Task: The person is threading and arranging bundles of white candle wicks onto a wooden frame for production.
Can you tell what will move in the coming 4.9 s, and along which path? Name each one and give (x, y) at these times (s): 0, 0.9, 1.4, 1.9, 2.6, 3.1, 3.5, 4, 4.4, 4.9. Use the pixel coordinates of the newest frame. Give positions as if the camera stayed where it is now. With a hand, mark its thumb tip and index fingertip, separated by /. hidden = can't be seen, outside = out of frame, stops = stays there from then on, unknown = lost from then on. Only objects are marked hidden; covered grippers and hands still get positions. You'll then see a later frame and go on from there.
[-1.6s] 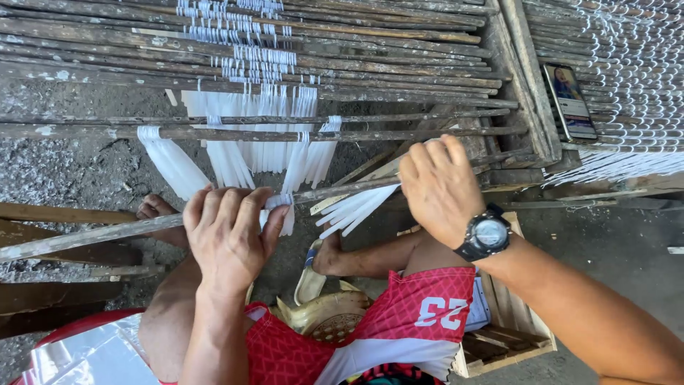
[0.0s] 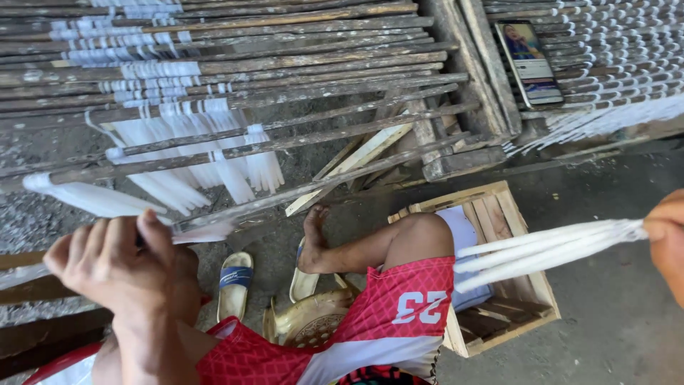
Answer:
long brown wooden rod: (139, 167) (139, 167) (139, 167) (139, 167) (139, 167) (139, 167) (113, 173) (174, 151) (167, 174) (166, 177)
bundle of white candles: (545, 250) (455, 241) (434, 228) (408, 233) (370, 233) (367, 260) (501, 237) (546, 174) (543, 157) (528, 175)
bundle of white candles: (203, 232) (214, 253) stops
left hand: (143, 208)/(144, 241) (421, 226)/(423, 199) (446, 222)/(450, 216) (400, 240)/(398, 235) (357, 231)/(358, 238) (352, 224)/(341, 211) (221, 168)/(210, 150) (194, 166)/(184, 145) (194, 190)/(183, 168) (193, 195)/(182, 168)
right hand: (647, 216)/(646, 234) (515, 217)/(522, 219) (456, 210)/(470, 213) (410, 250)/(399, 205) (388, 233)/(375, 236) (412, 237)/(408, 234) (594, 205)/(599, 203) (629, 126)/(635, 136) (624, 84)/(629, 95) (635, 107)/(639, 110)

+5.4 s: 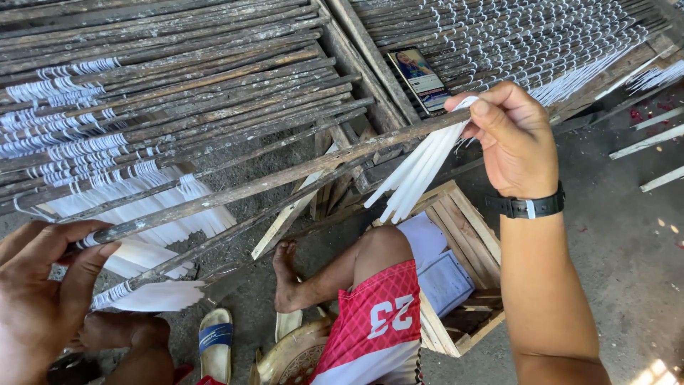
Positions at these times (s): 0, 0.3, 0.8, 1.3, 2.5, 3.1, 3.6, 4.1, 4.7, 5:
long brown wooden rod: (91, 240) (86, 240) (90, 244) (106, 233) (108, 268) (136, 233) hidden hidden (225, 184) (230, 171)
bundle of white candles: (420, 168) (418, 166) (429, 162) (431, 165) (424, 204) (406, 197) (392, 212) (399, 213) (399, 188) (402, 176)
left hand: (113, 242)/(101, 224) (109, 243)/(99, 223) (110, 248)/(108, 226) (124, 243)/(116, 218) (140, 271)/(126, 249) (421, 158)/(438, 134) (436, 157)/(433, 163) (426, 175)/(415, 178) (385, 184)/(366, 181) (392, 164)/(371, 159)
right hand: (475, 105)/(481, 110) (481, 103)/(489, 112) (501, 111)/(497, 117) (512, 108)/(517, 104) (486, 173)/(463, 185) (445, 166)/(454, 161) (429, 179)/(440, 182) (429, 191)/(441, 186) (422, 169)/(430, 165) (423, 163)/(439, 152)

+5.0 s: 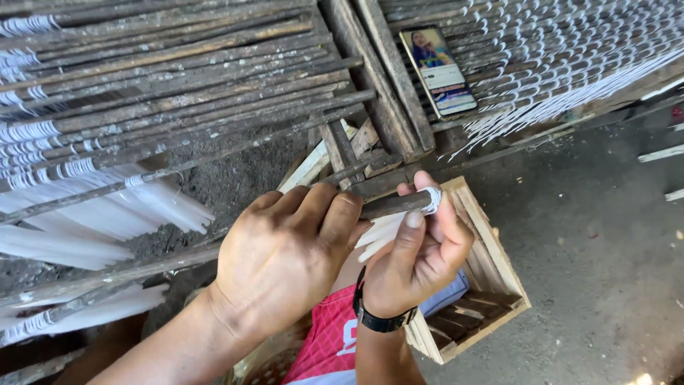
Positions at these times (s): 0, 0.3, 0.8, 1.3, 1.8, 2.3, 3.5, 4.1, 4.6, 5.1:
long brown wooden rod: (69, 287) (25, 294) (28, 298) (6, 309) outside outside outside hidden outside (32, 235)
bundle of white candles: (387, 230) (378, 232) (386, 229) (390, 231) (363, 264) (374, 255) (327, 273) (42, 293) (93, 194) (227, 214)
left hand: (372, 221)/(345, 210) (369, 217)/(340, 200) (371, 223)/(344, 193) (370, 221)/(342, 199) (370, 241)/(330, 225) (374, 244)/(331, 234) (156, 272)/(152, 244) unknown
right hand: (417, 217)/(440, 204) (407, 229)/(450, 197) (450, 220)/(447, 193) (447, 206)/(438, 178) (447, 206)/(431, 195) (437, 204)/(431, 197) (376, 211)/(362, 180) unknown

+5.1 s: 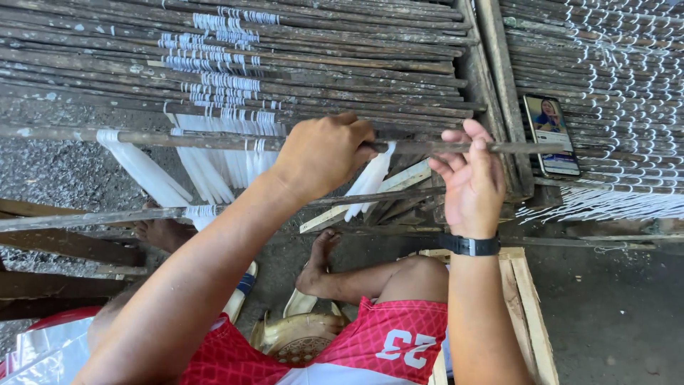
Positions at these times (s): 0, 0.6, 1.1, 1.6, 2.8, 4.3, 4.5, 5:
long grey wooden rod: (182, 212) (182, 212) (182, 212) (182, 212) (132, 221) (166, 212) (169, 211) (169, 217)
long brown wooden rod: (251, 143) (241, 148) (214, 147) (222, 144) (231, 158) (215, 156) stops
bundle of white candles: (371, 178) (338, 188) (264, 188) (258, 182) stops
bundle of white candles: (203, 217) (203, 217) (203, 217) (203, 217) (203, 217) (189, 226) (188, 227) (184, 236)
left hand: (370, 150)/(367, 141) (357, 163)/(350, 147) (273, 162)/(264, 144) (229, 150)/(219, 143) (38, 220)/(56, 224) (211, 232)/(200, 223) (211, 232)/(199, 221) (174, 234)/(185, 214)
right hand: (477, 143)/(464, 123) (464, 148)/(444, 142) (457, 147)/(437, 144) (446, 143)/(426, 152) (458, 166)/(459, 160) (203, 232)/(204, 199) (207, 224)/(203, 204) (212, 225)/(212, 209)

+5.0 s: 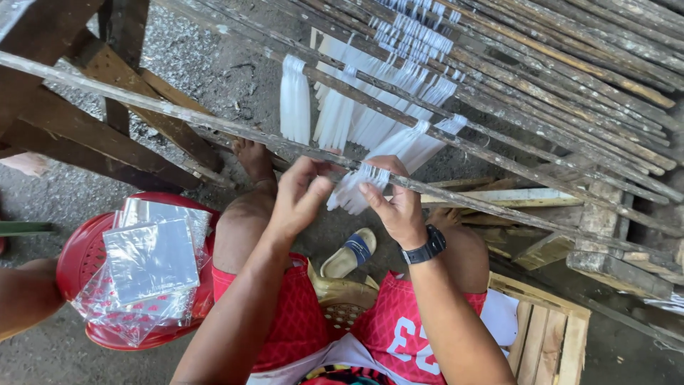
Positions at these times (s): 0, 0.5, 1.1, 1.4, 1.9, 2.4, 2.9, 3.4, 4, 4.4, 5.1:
long grey wooden rod: (315, 153) (339, 158) (351, 161) (348, 172) stops
bundle of white candles: (356, 188) (364, 194) (394, 201) (396, 201) (401, 209) (400, 210) (402, 210) (403, 210) (390, 223) (393, 221) (419, 220)
left hand: (332, 177)/(339, 158) (281, 123)/(318, 131) (387, 202)/(382, 184) (394, 207)/(381, 193) (391, 214)/(380, 208) (396, 219)/(384, 202) (395, 218)/(386, 204) (381, 218)/(374, 212) (392, 236)/(394, 238) (391, 234)/(394, 232) (414, 230)/(395, 229)
right hand: (363, 181)/(365, 164) (384, 180)/(382, 175) (391, 192)/(398, 197) (391, 199)/(403, 206) (400, 204)/(410, 218) (397, 207)/(407, 224) (394, 209)/(405, 219) (397, 213)/(404, 218) (412, 214)/(410, 208) (412, 213)/(410, 201) (433, 221)/(416, 214)

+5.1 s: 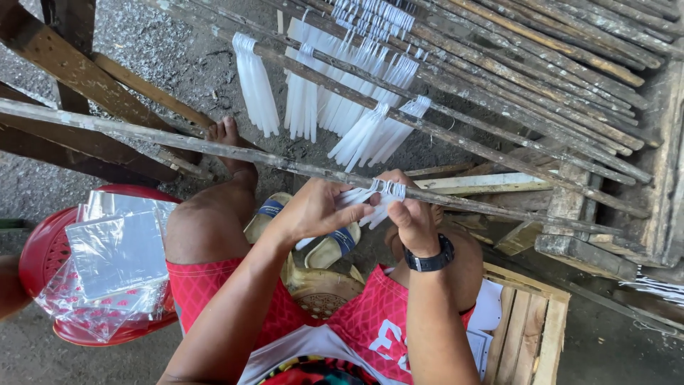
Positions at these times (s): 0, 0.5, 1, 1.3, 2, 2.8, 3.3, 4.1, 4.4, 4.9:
long grey wooden rod: (305, 169) (299, 156) (316, 160) (332, 162) (313, 156) (301, 151) stops
bundle of white candles: (382, 203) (385, 199) (380, 187) (390, 189) (371, 193) (373, 196) (375, 199) (374, 194) (376, 196) (381, 198)
small bundle of white candles: (355, 197) (310, 178) (298, 162) (310, 163) (303, 174) stops
left hand: (372, 212)/(356, 213) (330, 182)/(318, 191) (305, 160)/(311, 149) (324, 168)/(319, 147) (354, 202)/(350, 177) (356, 204)/(353, 195) (357, 203)/(358, 190) (365, 201)/(360, 183) (374, 200)/(365, 181) (376, 207)/(369, 191)
right hand: (392, 202)/(378, 197) (420, 183)/(392, 189) (406, 182)/(391, 167) (410, 179)/(395, 164) (374, 192)/(383, 174) (372, 191)/(379, 197) (371, 194)/(385, 205) (379, 197)/(385, 185) (381, 198)/(386, 187) (383, 200)/(387, 194)

